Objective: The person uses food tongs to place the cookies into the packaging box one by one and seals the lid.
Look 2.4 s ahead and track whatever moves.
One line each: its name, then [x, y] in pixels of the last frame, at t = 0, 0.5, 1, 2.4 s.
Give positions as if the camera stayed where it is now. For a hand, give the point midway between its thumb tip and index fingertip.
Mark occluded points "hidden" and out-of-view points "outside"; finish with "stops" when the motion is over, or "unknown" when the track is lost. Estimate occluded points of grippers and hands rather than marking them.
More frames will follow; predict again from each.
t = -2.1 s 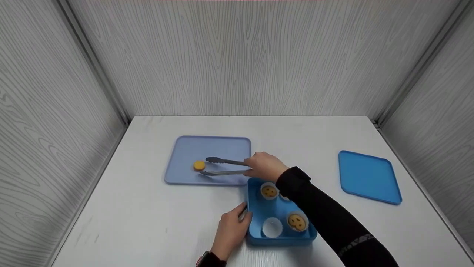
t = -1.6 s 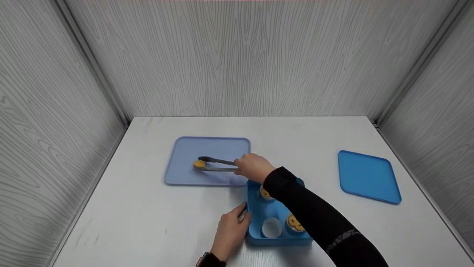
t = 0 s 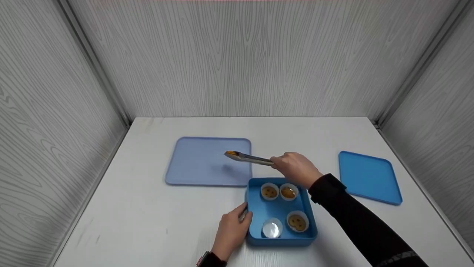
metal tongs with red handles: [269, 162] [279, 164] [289, 165] [308, 175]
plain round yellow cookie: [233, 154] [242, 154] [251, 154] [268, 162]
right hand: [269, 163] [281, 165] [292, 165] [315, 178]

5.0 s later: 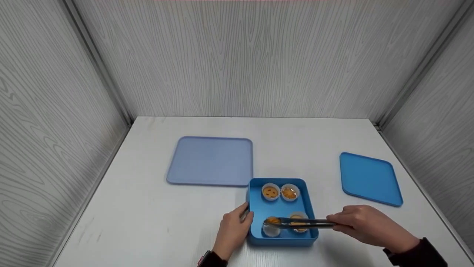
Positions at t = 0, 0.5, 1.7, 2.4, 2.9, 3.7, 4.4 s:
metal tongs with red handles: [316, 223] [315, 219] [317, 217] [322, 217] [327, 206] [334, 180] [327, 185]
white paper cup liner: [272, 228] [270, 220] stops
right hand: [326, 223] [323, 220] [326, 217] [331, 216] [337, 206] [335, 184] [324, 181]

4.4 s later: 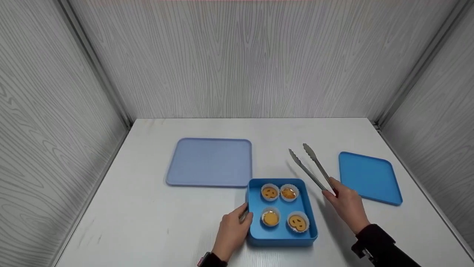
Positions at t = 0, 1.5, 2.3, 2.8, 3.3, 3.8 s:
metal tongs with red handles: [326, 185] [322, 195] stops
blue square box lid: [370, 178] [370, 178] [370, 178] [370, 178] [370, 172] [370, 157]
right hand: [323, 181] [331, 178] [353, 189] [358, 194] [364, 180] [368, 159]

